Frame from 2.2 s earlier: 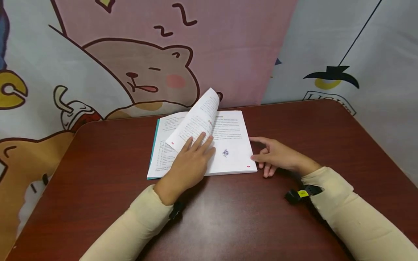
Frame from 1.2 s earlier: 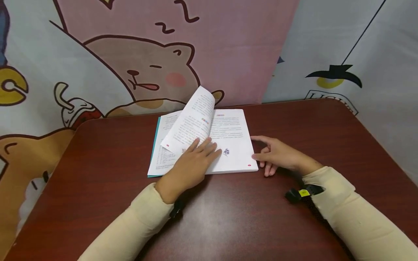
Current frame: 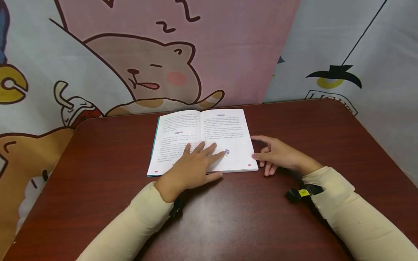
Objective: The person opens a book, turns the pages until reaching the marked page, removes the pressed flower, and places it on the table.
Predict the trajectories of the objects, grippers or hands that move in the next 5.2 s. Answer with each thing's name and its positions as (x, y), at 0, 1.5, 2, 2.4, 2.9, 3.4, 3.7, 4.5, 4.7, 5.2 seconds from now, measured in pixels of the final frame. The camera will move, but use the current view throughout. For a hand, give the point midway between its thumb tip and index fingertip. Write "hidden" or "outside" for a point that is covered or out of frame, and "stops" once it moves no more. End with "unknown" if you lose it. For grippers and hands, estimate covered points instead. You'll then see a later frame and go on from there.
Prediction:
left hand: (228, 164) (227, 161) (226, 159) (225, 160) (225, 159) (225, 156) (225, 152) (226, 157) (224, 155) (227, 153)

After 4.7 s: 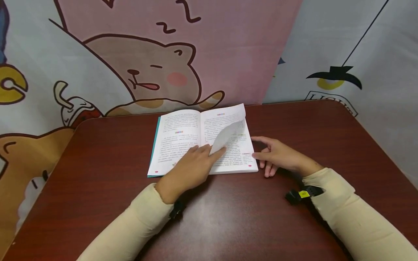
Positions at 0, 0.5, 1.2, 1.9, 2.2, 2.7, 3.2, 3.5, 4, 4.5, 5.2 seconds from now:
left hand: (224, 155) (227, 154) (227, 155) (224, 154) (224, 154) (222, 149) (217, 146) (214, 148) stops

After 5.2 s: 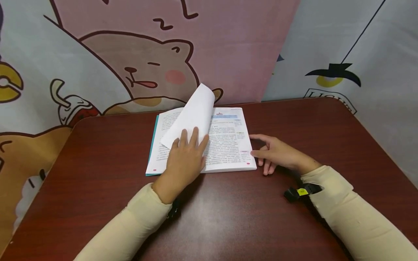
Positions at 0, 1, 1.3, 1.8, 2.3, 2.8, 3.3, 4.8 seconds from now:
left hand: (210, 146) (212, 152) (214, 153) (214, 154) (215, 155) (220, 158) stops

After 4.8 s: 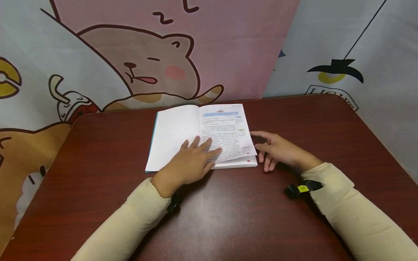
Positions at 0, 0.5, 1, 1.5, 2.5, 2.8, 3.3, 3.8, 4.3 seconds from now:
left hand: (223, 156) (222, 155) (223, 155) (225, 148) (224, 149) (222, 148) stops

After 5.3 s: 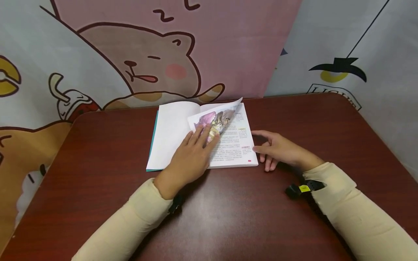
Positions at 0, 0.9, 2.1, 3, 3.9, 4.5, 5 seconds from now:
left hand: (218, 145) (216, 143) (214, 145) (210, 145) (213, 148) (225, 154) (225, 155)

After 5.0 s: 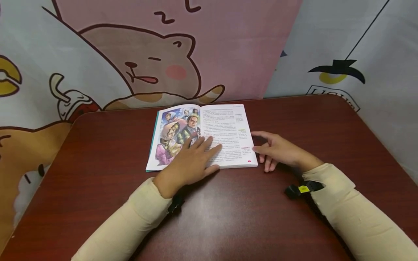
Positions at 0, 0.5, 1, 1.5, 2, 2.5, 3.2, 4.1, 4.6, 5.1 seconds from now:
left hand: (225, 156) (224, 155) (225, 156) (226, 159) (227, 157) (230, 148) (226, 152) (225, 150) (223, 153) (221, 152)

